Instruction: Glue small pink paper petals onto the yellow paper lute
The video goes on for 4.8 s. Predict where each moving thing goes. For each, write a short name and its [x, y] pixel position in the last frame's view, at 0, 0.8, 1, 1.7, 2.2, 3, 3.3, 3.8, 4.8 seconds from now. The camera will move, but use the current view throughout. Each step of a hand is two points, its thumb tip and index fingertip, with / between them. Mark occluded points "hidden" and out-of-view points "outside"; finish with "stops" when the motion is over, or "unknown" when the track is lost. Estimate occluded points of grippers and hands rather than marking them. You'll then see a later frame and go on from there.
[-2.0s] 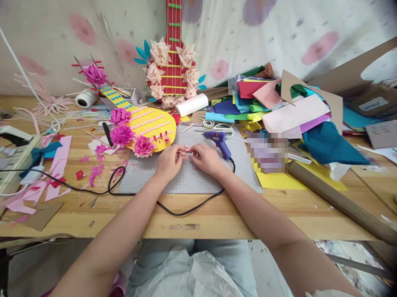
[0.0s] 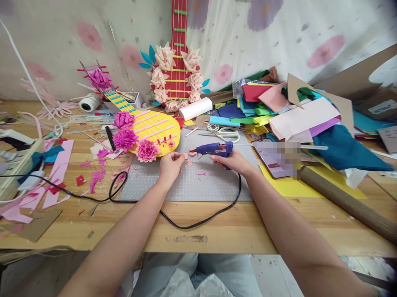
blue hot glue gun: [218, 149] [215, 152] [215, 152] [216, 151] [222, 145] [222, 140] stops
small pink paper petal: [186, 156] [186, 155] [186, 156] [187, 156] [189, 155] [184, 150] [183, 148] hidden hidden
left hand: [187, 154]/[186, 158] [187, 154]/[186, 157] [188, 154]/[186, 157] [188, 155]/[187, 158] [190, 154]/[190, 158] [185, 149]/[181, 152] [183, 148]/[178, 151] [159, 141]/[156, 133] [167, 147]/[161, 131]
right hand: [208, 157]/[214, 160] [207, 160]/[209, 160] [207, 159]/[209, 160] [207, 159]/[209, 159] [212, 151]/[217, 156] [220, 153]/[232, 149] [206, 162]/[215, 160] [187, 147]/[191, 145] [193, 149]/[195, 147]

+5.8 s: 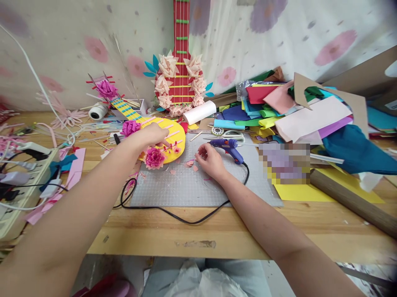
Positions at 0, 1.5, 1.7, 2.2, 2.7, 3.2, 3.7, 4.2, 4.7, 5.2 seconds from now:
right hand: [198, 155]/[199, 153] [198, 157]/[197, 153] [199, 157]/[198, 153] [199, 156]/[198, 153] [200, 156]/[198, 152] [202, 154]/[201, 150] [209, 163]/[208, 160] [196, 166]/[196, 161] [190, 165]/[188, 160] [199, 157]/[203, 152]

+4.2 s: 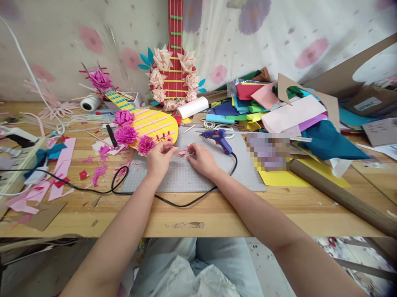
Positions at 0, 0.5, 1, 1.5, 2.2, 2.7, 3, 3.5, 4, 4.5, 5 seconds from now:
left hand: [177, 148]/[173, 144] [174, 146]/[170, 141] [179, 148]/[179, 156] [187, 151]/[183, 146] [191, 152]/[179, 148] [180, 150]/[178, 146] [172, 148]/[174, 145] [173, 148]/[175, 144] [192, 148]/[189, 149] [186, 148]/[185, 151] [186, 150]/[185, 154]
right hand: [188, 156]/[188, 152] [182, 155]/[180, 150] [190, 147]/[194, 143] [188, 149]/[193, 143] [187, 150]/[192, 144] [195, 150]/[198, 147] [199, 149]/[198, 147] [180, 154]/[180, 148] [188, 148]/[197, 146] [212, 155]/[222, 156] [210, 141]/[215, 143]

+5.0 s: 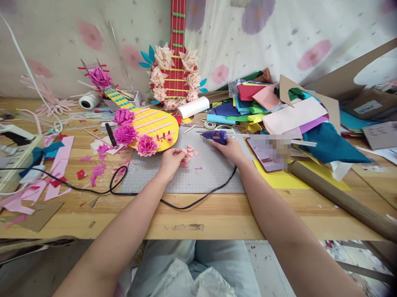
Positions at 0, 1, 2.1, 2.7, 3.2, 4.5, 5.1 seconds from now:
blue hot glue gun: [218, 137] [213, 148] [212, 148] [212, 147] [215, 145] [217, 137] [217, 137]
small pink paper petal: [185, 152] [186, 153] [186, 154] [186, 153] [186, 153] [179, 147] [173, 147]
left hand: [186, 150]/[186, 154] [188, 153]/[187, 155] [189, 156]/[187, 155] [188, 155]/[186, 156] [187, 152]/[187, 156] [181, 148]/[181, 146] [160, 133]/[159, 134]
right hand: [211, 141]/[216, 144] [205, 154]/[214, 160] [204, 154]/[212, 159] [205, 155]/[214, 160] [208, 151]/[215, 156] [179, 148]/[182, 152] [170, 148]/[175, 152]

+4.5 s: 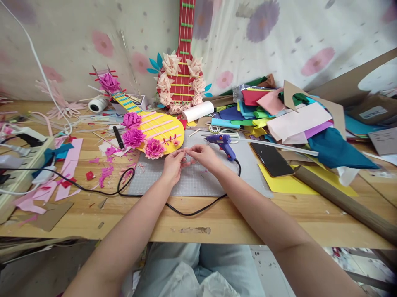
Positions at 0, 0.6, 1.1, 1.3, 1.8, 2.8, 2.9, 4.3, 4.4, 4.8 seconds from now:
small pink paper petal: [185, 150] [179, 150] [178, 151] [179, 151] [177, 151] hidden hidden hidden hidden hidden
left hand: [187, 151]/[187, 149] [168, 136]/[167, 137] [153, 128]/[152, 131] [160, 131]/[156, 128] [173, 153]/[171, 130] [173, 149]/[177, 128] [174, 148]/[177, 128] [177, 137]/[183, 126] [185, 140]/[189, 137] [193, 156]/[194, 157]
right hand: [185, 151]/[188, 154] [177, 151]/[181, 155] [176, 151]/[179, 155] [176, 152]/[178, 156] [176, 152]/[178, 155] [175, 149]/[183, 150] [175, 146]/[185, 149] [237, 165]/[232, 164] unknown

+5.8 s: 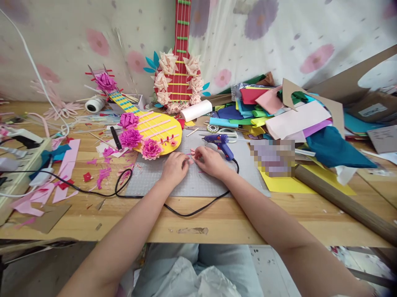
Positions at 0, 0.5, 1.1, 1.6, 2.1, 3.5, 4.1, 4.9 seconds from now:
left hand: [186, 162]/[190, 160] [183, 164]/[189, 152] [172, 161]/[171, 152] [172, 161]/[172, 153] [172, 161]/[172, 151] [191, 162]/[194, 155] [192, 153]/[190, 151] [193, 155]/[189, 154]
right hand: [196, 159]/[195, 156] [192, 161]/[190, 157] [187, 156]/[184, 147] [185, 152]/[178, 145] [185, 150]/[178, 142] [201, 157]/[198, 156] [194, 159]/[197, 153] [194, 156]/[196, 152]

